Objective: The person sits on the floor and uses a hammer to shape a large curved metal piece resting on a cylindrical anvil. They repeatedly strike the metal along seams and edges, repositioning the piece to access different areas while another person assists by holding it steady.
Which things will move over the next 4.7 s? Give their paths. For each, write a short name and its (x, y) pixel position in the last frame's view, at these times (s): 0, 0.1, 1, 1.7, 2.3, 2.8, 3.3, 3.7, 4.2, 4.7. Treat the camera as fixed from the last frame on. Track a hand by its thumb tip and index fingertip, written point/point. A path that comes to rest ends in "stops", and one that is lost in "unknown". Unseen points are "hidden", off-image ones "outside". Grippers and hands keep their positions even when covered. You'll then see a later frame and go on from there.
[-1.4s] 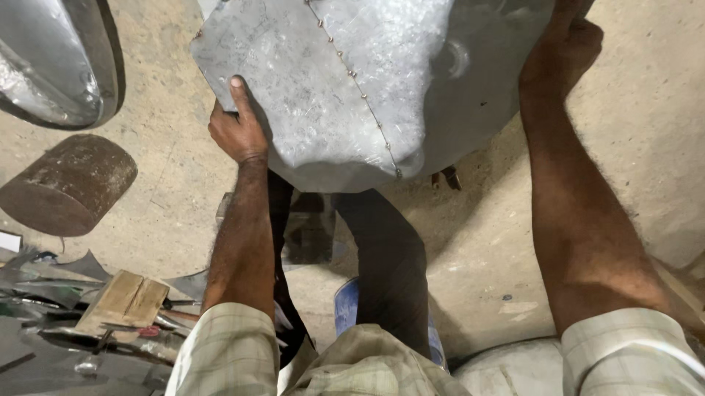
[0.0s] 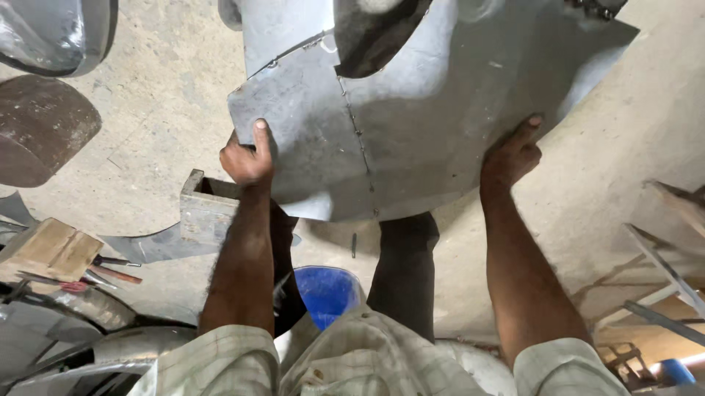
large curved welded sheet-metal piece: (402, 99) (402, 108) (405, 101) (403, 102) (432, 115) (422, 111) (434, 117) (448, 117) (434, 120) (420, 143)
left hand: (259, 124)/(241, 115) (260, 120)/(244, 116) (266, 118)/(258, 120) (266, 110)/(250, 111) (288, 111)/(265, 105) (282, 120)/(259, 115) (294, 134)/(283, 158) (293, 113)/(273, 109) (293, 129)/(266, 127) (295, 136)/(283, 123)
right hand: (538, 119)/(505, 147) (537, 119)/(508, 153) (537, 123)/(507, 156) (522, 125)/(495, 156) (563, 92)/(526, 128) (552, 113)/(522, 152) (558, 169)/(543, 199) (570, 141)/(538, 171) (563, 146)/(526, 180) (582, 160)/(555, 171)

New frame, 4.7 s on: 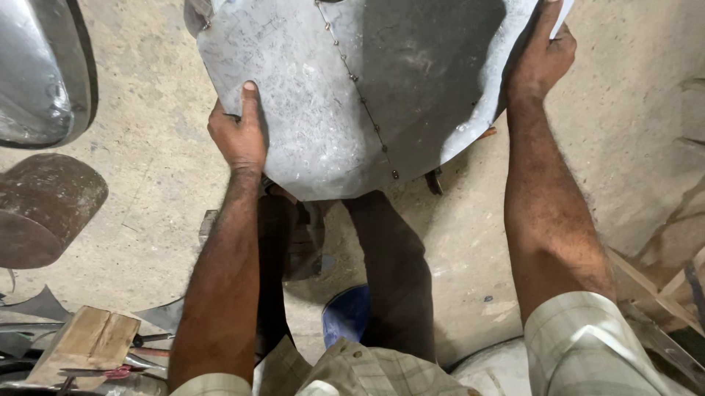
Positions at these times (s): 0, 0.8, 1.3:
large curved welded sheet-metal piece: (380, 55) (379, 40) (368, 9)
left hand: (251, 84)/(240, 85) (233, 100)/(243, 131) (236, 101)/(218, 113)
right hand: (554, 8)/(535, 43) (527, 39)/(497, 71) (525, 31)/(485, 83)

